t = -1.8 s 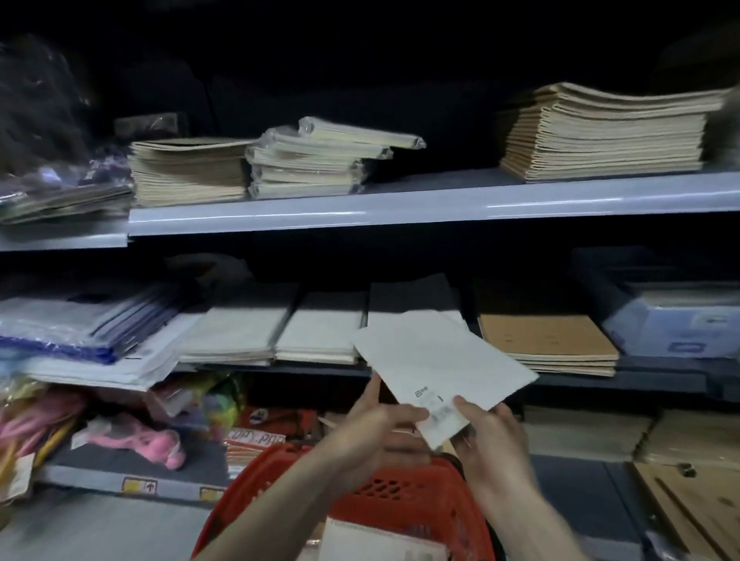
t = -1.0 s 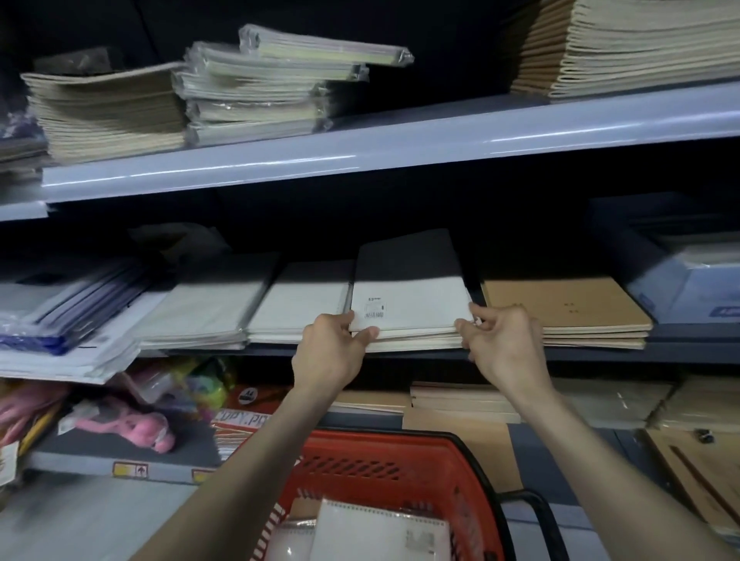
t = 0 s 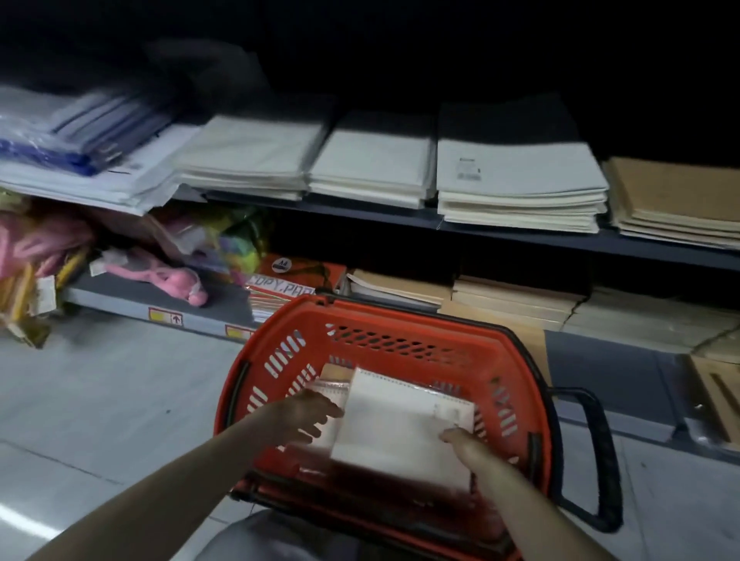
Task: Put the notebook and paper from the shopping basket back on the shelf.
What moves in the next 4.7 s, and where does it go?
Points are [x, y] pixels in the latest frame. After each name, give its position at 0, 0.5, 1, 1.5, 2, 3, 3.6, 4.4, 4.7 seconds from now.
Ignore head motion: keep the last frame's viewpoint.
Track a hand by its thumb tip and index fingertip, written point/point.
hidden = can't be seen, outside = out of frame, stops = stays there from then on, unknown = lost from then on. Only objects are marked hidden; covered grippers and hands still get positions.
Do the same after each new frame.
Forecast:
large wrapped white spiral notebook with label: [405, 430] [400, 428] [369, 419] [334, 298] [265, 147] [255, 121] [261, 118] stops
large wrapped white spiral notebook: hidden hidden hidden [323, 425] [323, 425] [323, 425] [323, 425] [398, 424] [393, 427]
left hand: [336, 413]/[335, 416] [358, 424]/[356, 425] [325, 409]/[325, 402] [237, 276]/[251, 280] [234, 202]/[252, 215] [181, 165]/[161, 155] [292, 336]/[299, 336] [352, 426]/[351, 426] [342, 431]/[341, 428]
right hand: [436, 435]/[439, 440] [435, 432]/[446, 437] [420, 410]/[432, 411] [405, 303]/[413, 288] [246, 176]/[268, 183] [277, 162]/[299, 184] [390, 319]/[395, 330] [431, 423]/[447, 438] [436, 431]/[448, 440]

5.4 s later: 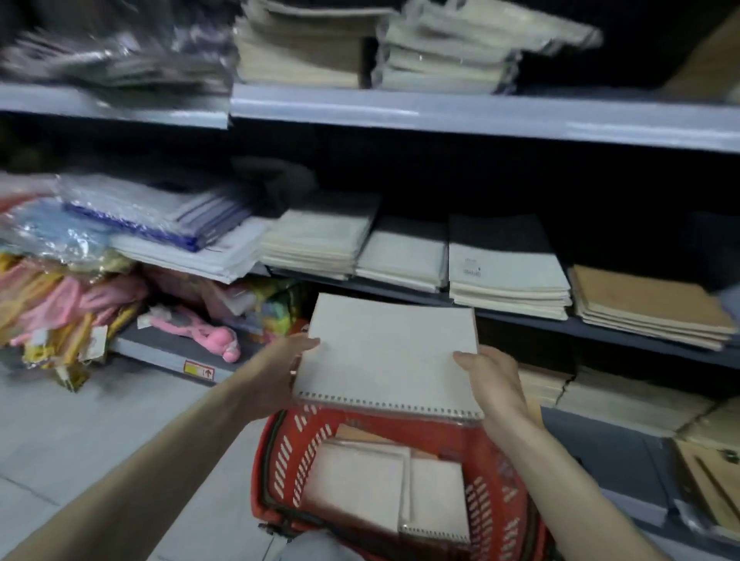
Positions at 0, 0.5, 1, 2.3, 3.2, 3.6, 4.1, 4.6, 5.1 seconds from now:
large wrapped white spiral notebook: [391, 355] [369, 272] [306, 232] [321, 222] stops
small wrapped white spiral notebooks: [356, 486] [356, 486] [356, 486] [356, 486] [362, 484] [370, 467] [433, 380] [473, 338] [461, 270]
left hand: [322, 344]/[332, 348] [290, 264]/[298, 264] [274, 260]/[273, 263] [314, 368]/[316, 369] [334, 483]/[329, 490] [350, 471]/[342, 463] [393, 384]/[395, 362] [432, 313]/[426, 316] [471, 300]/[470, 289]
right hand: [455, 358]/[454, 355] [437, 294]/[432, 285] [360, 267]/[371, 262] [388, 358]/[385, 366] [391, 486]/[398, 493] [401, 465]/[401, 466] [476, 389]/[471, 388] [537, 360]/[525, 356] [483, 297]/[479, 296]

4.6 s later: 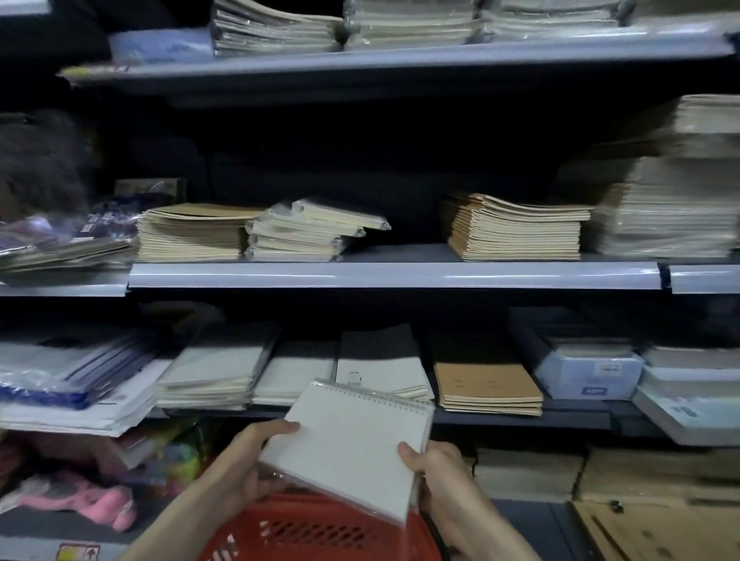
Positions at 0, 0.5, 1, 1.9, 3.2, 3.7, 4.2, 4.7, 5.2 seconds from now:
small wrapped white spiral notebooks: [349, 446] [333, 385] [302, 376] [300, 365] [304, 353] stops
small wrapped white spiral notebook: hidden hidden hidden hidden outside outside outside [333, 411] [307, 378]
left hand: [302, 432]/[304, 434] [324, 417]/[332, 404] [279, 395]/[275, 392] [274, 386]/[257, 384] outside unknown
right hand: [395, 457]/[389, 454] [349, 408]/[349, 407] [325, 397]/[340, 393] [320, 390]/[333, 385] outside outside outside [382, 410]/[379, 419] [327, 394]/[351, 379]

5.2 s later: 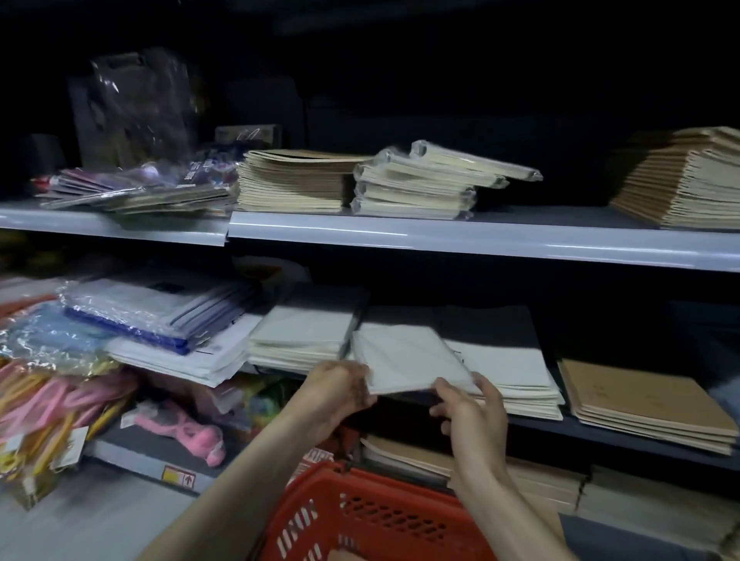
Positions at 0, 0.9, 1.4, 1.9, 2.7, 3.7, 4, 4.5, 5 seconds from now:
small wrapped white spiral notebook: [410, 359] [396, 334] stops
brown kraft notebooks: [377, 539] [377, 539] [377, 539] outside outside [532, 496] [710, 459] [663, 405] [639, 374]
left hand: [369, 372]/[374, 370] [368, 359]/[344, 350] [338, 545]/[332, 552] outside outside [429, 450]/[435, 443] [604, 420]/[603, 431] [601, 409]/[610, 407] [613, 402]/[581, 400]
right hand: [438, 383]/[465, 368] [421, 359]/[436, 366] outside outside outside [595, 510]/[592, 482] outside [731, 467]/outside [707, 425]/[721, 415]

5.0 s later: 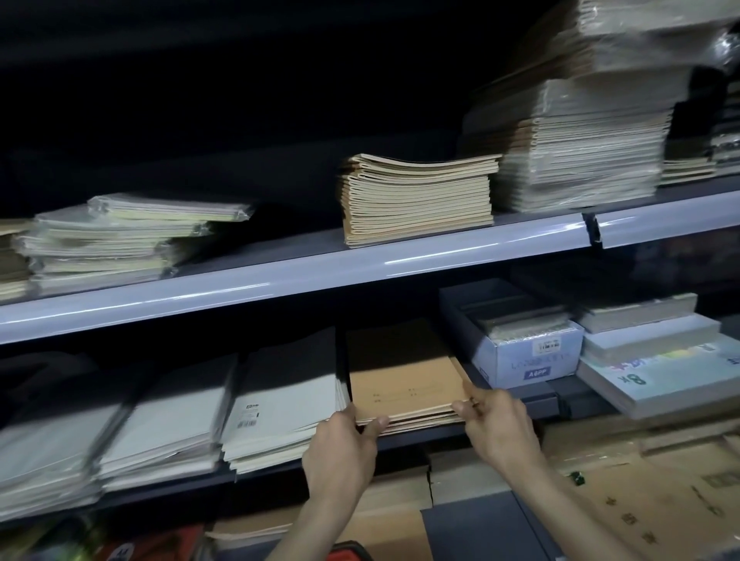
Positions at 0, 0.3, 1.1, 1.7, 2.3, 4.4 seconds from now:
brown kraft notebooks: [405, 372] [403, 376] [408, 389] [408, 389] [408, 389] hidden
left hand: [383, 410]/[365, 416] [371, 410]/[357, 404] outside outside outside unknown
right hand: [457, 401]/[471, 384] [456, 405]/[473, 375] outside outside outside unknown

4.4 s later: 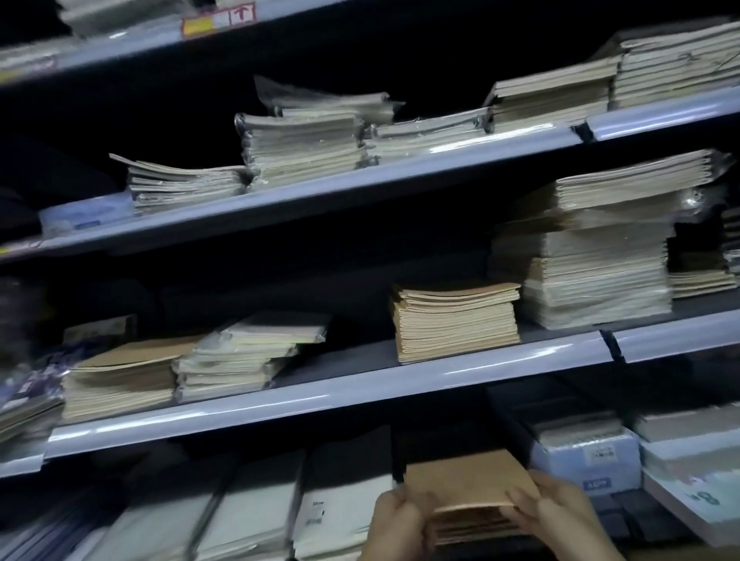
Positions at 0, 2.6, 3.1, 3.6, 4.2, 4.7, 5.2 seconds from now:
thin white paper booklets: hidden outside outside outside outside [369, 521] [355, 490]

